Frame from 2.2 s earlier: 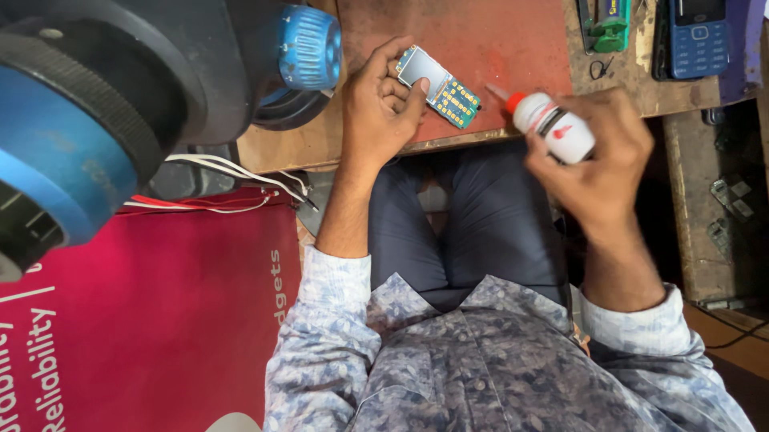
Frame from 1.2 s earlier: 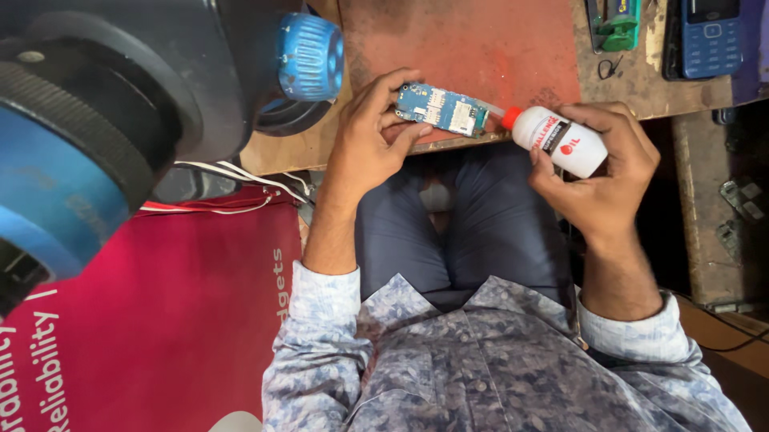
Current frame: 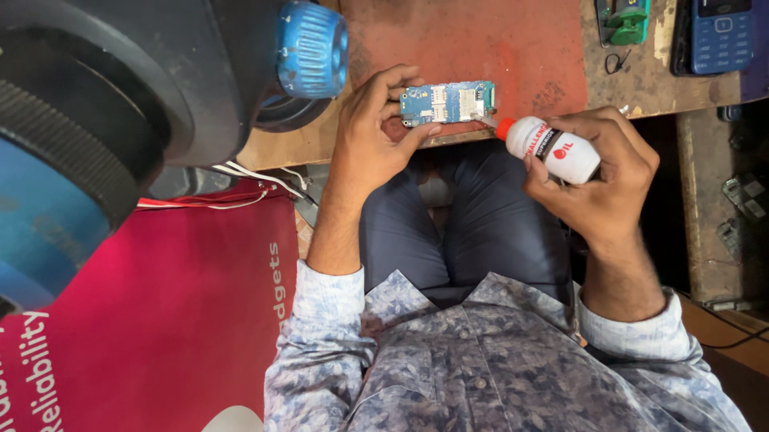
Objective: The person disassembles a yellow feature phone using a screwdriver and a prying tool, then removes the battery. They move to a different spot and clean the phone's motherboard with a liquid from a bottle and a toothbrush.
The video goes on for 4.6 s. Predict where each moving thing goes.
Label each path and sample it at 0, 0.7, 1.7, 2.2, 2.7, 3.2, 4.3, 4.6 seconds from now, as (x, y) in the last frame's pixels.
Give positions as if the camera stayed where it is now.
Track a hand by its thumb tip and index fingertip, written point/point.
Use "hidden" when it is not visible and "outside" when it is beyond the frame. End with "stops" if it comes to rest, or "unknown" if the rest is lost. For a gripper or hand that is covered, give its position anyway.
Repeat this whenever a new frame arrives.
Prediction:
blue phone motherboard: (448, 103) (450, 102) (447, 93) (452, 96) (453, 96) (462, 92) (460, 100) (459, 103)
white bottle with red cap: (550, 149) (592, 140) (574, 144) (560, 139) (559, 139) (613, 131) (684, 144) (677, 155)
left hand: (434, 128)/(413, 68) (436, 120)/(421, 84) (437, 118)/(428, 87) (439, 123)/(433, 90) (441, 125)/(436, 90) (448, 114)/(442, 83) (437, 121)/(433, 91) (439, 124)/(434, 96)
right hand: (531, 150)/(558, 130) (574, 143)/(608, 116) (554, 145)/(588, 124) (542, 142)/(570, 122) (540, 142)/(568, 125) (588, 133)/(628, 112) (655, 150)/(706, 127) (652, 153)/(704, 130)

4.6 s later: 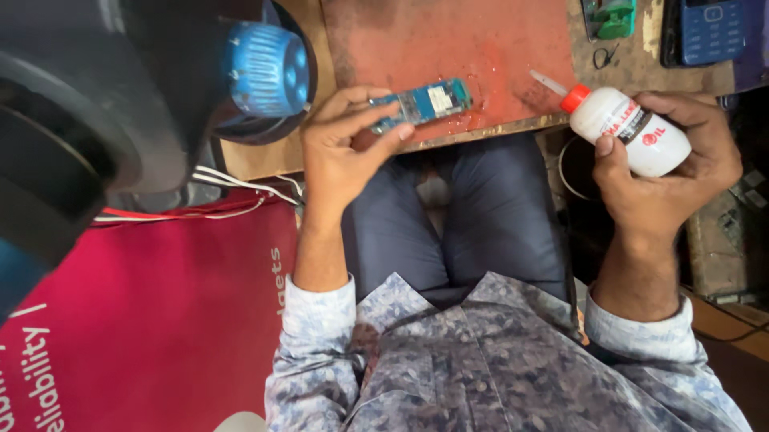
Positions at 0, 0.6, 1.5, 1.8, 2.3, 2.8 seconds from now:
blue phone motherboard: (419, 106) (421, 81) (430, 102) (413, 96) (410, 103) (406, 103)
white bottle with red cap: (627, 131) (570, 11) (581, 23) (522, 102) (504, 106) (512, 124)
left hand: (404, 127)/(395, 101) (411, 108)/(398, 83) (416, 124)/(394, 53) (405, 122)/(362, 43) (404, 128)/(358, 51) (399, 128)/(352, 54)
right hand: (604, 132)/(648, 105) (566, 27)/outside (549, 35)/(569, 5) (519, 112)/(535, 76) (504, 115)/(520, 84) (504, 131)/(520, 98)

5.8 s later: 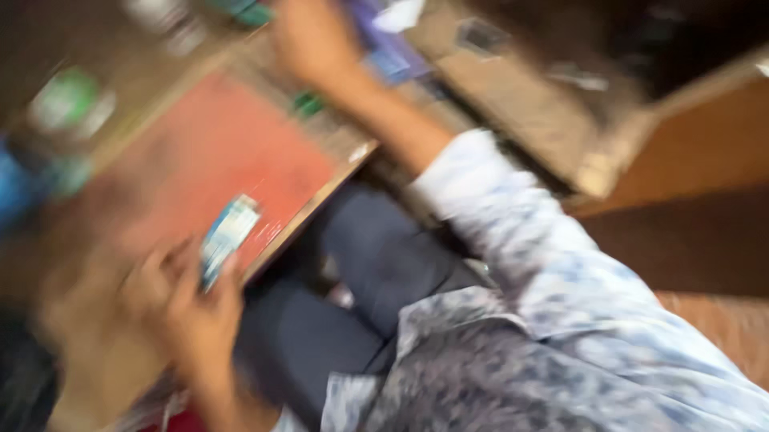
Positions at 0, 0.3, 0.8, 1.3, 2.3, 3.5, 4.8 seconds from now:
blue phone motherboard: (227, 240) (202, 240) (195, 236) (209, 264) (213, 270) (222, 272) (218, 275)
green toothbrush: (246, 12) (225, 33) (275, 175) (244, 238) (280, 251) (263, 257) (267, 244)
left hand: (232, 255)/(197, 243) (207, 258)/(168, 244) (202, 254)/(173, 248) (222, 275)/(201, 269) (230, 276)/(209, 271) (238, 278)/(186, 272) (235, 282)/(219, 273)
right hand: (261, 8)/outside (240, 66)/(218, 16) (296, 195)/(244, 170) (288, 246)/(233, 235) (325, 268)/(275, 251) (312, 273)/(254, 260) (312, 258)/(262, 242)

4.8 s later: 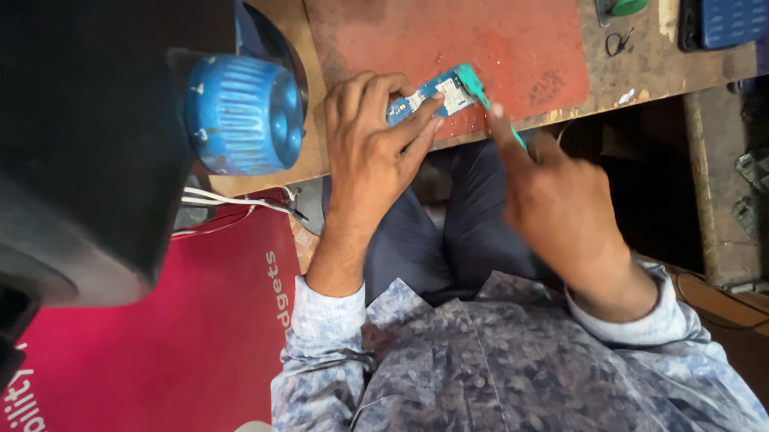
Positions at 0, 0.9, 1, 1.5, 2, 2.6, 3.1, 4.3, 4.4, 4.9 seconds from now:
blue phone motherboard: (433, 100) (431, 98) (432, 96) (430, 97) (428, 105) (395, 80) (392, 88) (418, 103) (419, 104) (431, 102)
green toothbrush: (499, 116) (498, 131) (489, 137) (478, 127) (470, 141) (476, 132) (477, 142) (468, 117) (467, 118) (455, 132)
left hand: (438, 123)/(438, 99) (436, 124)/(435, 97) (438, 122)/(436, 97) (435, 122)/(429, 78) (434, 127)/(424, 83) (399, 102)/(367, 74) (397, 108)/(368, 80) (422, 132)/(417, 114) (425, 131)/(413, 102) (423, 141)/(388, 64)
right hand: (519, 172)/(499, 109) (518, 194)/(505, 135) (502, 190)/(492, 132) (498, 183)/(476, 127) (500, 202)/(468, 138) (492, 189)/(475, 128) (498, 187)/(479, 135) (491, 174)/(462, 111) (489, 178)/(464, 112) (479, 184)/(450, 128)

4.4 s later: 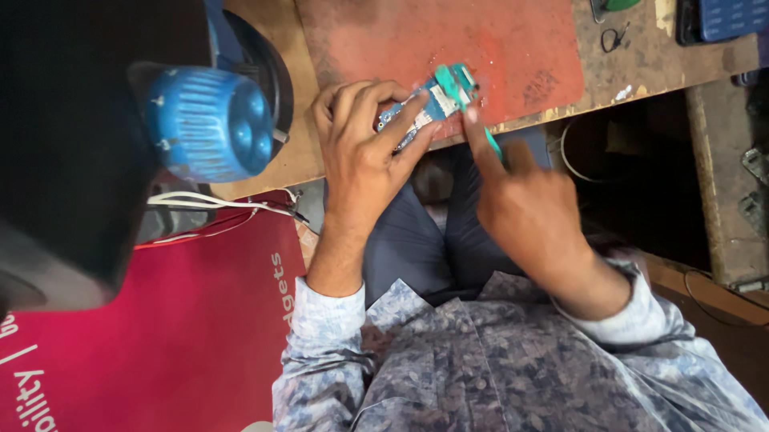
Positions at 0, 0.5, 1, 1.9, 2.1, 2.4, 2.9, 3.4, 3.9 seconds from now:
blue phone motherboard: (427, 103) (439, 102) (437, 103) (470, 102) (485, 104) (506, 99) (529, 100) (496, 97) (475, 64)
green toothbrush: (476, 118) (463, 131) (526, 72) (610, 40) stops
left hand: (434, 130)/(422, 101) (431, 140)/(398, 63) (425, 137)/(389, 57) (440, 117)/(426, 75) (464, 120)/(441, 80) (435, 112)/(436, 94) (473, 131)/(454, 76) (485, 133)/(477, 97) (373, 165)/(344, 187)
right hand: (496, 177)/(473, 111) (487, 184)/(458, 127) (526, 129)/(529, 68) (504, 125)/(503, 104) (522, 125)/(520, 106) (553, 112)/(555, 103) (568, 113)/(575, 97) (538, 112)/(533, 97) (520, 178)/(535, 173)

